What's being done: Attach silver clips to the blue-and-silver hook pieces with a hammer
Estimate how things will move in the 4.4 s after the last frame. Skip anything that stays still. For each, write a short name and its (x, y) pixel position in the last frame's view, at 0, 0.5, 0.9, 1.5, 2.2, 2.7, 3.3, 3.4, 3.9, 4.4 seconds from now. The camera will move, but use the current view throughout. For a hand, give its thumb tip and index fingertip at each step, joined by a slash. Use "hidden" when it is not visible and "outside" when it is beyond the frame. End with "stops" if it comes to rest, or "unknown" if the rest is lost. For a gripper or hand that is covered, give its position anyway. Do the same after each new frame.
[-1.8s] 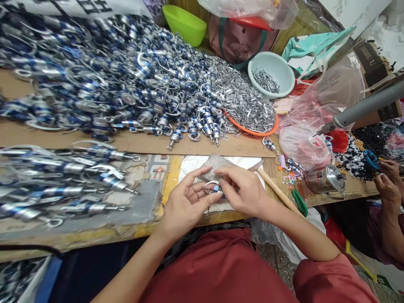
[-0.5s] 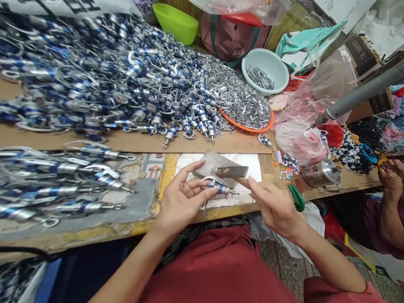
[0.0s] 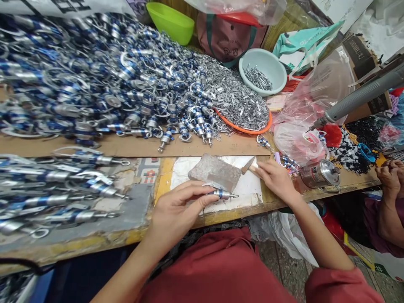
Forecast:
wooden-handled hammer: (262, 175) (266, 181) (269, 186) (269, 186) (269, 186) (269, 186) (269, 186) (269, 186) (269, 186) (266, 183)
blue-and-silver hook piece: (218, 194) (219, 192) (219, 191) (216, 189) (217, 190) (215, 194) (214, 189) (213, 189) (212, 189) (215, 190)
left hand: (215, 193)/(215, 193) (215, 192)/(217, 190) (216, 193)/(214, 176) (214, 189)/(216, 186) (222, 199)/(213, 175) (223, 198)/(204, 169) (220, 195)/(202, 166) stops
right hand: (256, 168)/(252, 164) (233, 143)/(227, 146) (222, 156)/(220, 156) (217, 193)/(215, 188) (224, 196)/(221, 194) (226, 140)/(218, 136) (226, 182)/(216, 187) (223, 184)/(214, 188) (217, 190)/(213, 192) (261, 182)/(261, 173)

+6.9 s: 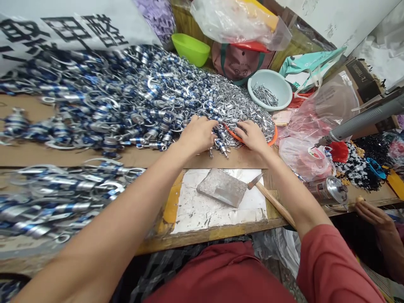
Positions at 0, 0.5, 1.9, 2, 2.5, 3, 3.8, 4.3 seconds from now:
blue-and-silver hook piece: hidden (207, 144) (219, 199) (220, 202) (224, 200) (222, 205) stops
left hand: (214, 136)/(216, 126) (213, 147)/(215, 143) (217, 199)/(216, 197) (217, 199)/(215, 198) (221, 203)/(223, 207) (228, 209)/(217, 184) (224, 206)/(207, 179) (226, 209)/(208, 179)
right hand: (235, 128)/(235, 125) (232, 135)/(235, 135) (222, 213)/(218, 206) (227, 213)/(221, 216) (237, 211)/(222, 216) (228, 213)/(224, 211) (243, 165)/(239, 163) (213, 203)/(208, 202)

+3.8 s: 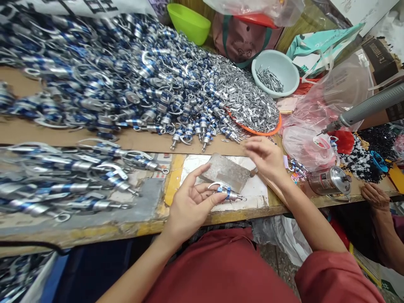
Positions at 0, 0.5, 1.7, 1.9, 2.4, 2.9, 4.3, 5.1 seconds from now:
wooden-handled hammer: (274, 189) (274, 189) (260, 189) (260, 195) (273, 180) (277, 188) stops
left hand: (227, 191)/(208, 165) (229, 194)/(209, 165) (229, 193)/(209, 165) (229, 192)/(210, 165) (222, 190)/(220, 187) (223, 190)/(226, 188) (225, 190)/(228, 192) (230, 194)/(216, 169)
right hand: (246, 151)/(241, 149) (215, 188)/(210, 188) (265, 200)/(249, 183) (262, 203)/(243, 187) (268, 172)/(265, 167) (245, 141)/(240, 143) (242, 201)/(229, 201) (249, 142)/(242, 141)

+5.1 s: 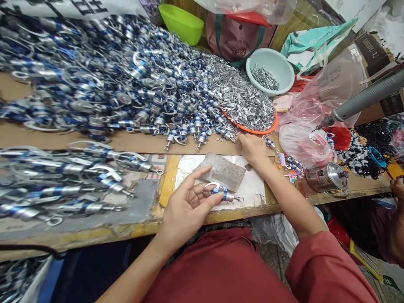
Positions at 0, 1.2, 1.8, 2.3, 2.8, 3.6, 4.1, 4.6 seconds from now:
wooden-handled hammer: (271, 185) (271, 185) (258, 191) (275, 180) (279, 190) stops
left hand: (224, 192)/(211, 168) (225, 193)/(209, 167) (227, 192)/(209, 166) (226, 192)/(212, 175) (219, 190)/(220, 189) (222, 194)/(226, 185) (224, 194)/(226, 195) (224, 196)/(225, 190)
right hand: (245, 141)/(238, 139) (257, 184)/(248, 173) (266, 200)/(248, 187) (272, 189)/(269, 174) (245, 140)/(241, 141) (227, 194)/(222, 197) (241, 206)/(228, 202) (236, 198)/(228, 199)

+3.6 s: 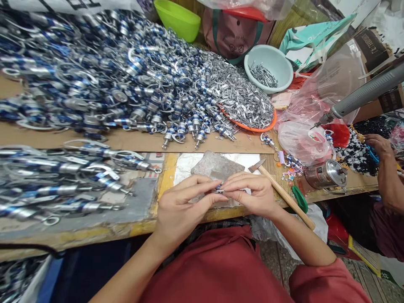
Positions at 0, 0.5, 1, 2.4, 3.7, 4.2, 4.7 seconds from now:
wooden-handled hammer: (278, 187) (278, 187) (278, 187) (278, 187) (262, 187) (268, 169) hidden
left hand: (222, 192)/(225, 183) (223, 191)/(226, 192) (223, 193)/(225, 188) (226, 195)/(210, 163) (225, 195)/(206, 162) unknown
right hand: (226, 191)/(221, 195) (240, 203)/(228, 200) (236, 196)/(228, 197) (226, 190)/(218, 188) (268, 194)/(260, 178) (262, 163)/(261, 157) (226, 136)/(221, 131)

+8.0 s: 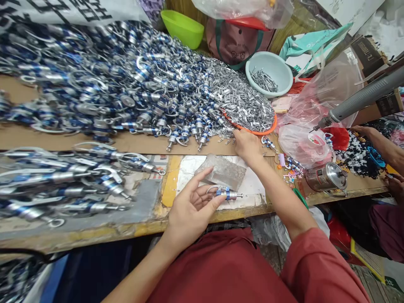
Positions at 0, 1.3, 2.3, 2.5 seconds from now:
left hand: (226, 194)/(210, 168) (225, 192)/(203, 164) (225, 192)/(214, 174) (221, 191)/(218, 188)
right hand: (240, 140)/(234, 138) (266, 178)/(268, 170) (274, 182)/(272, 170) (259, 159)/(253, 155)

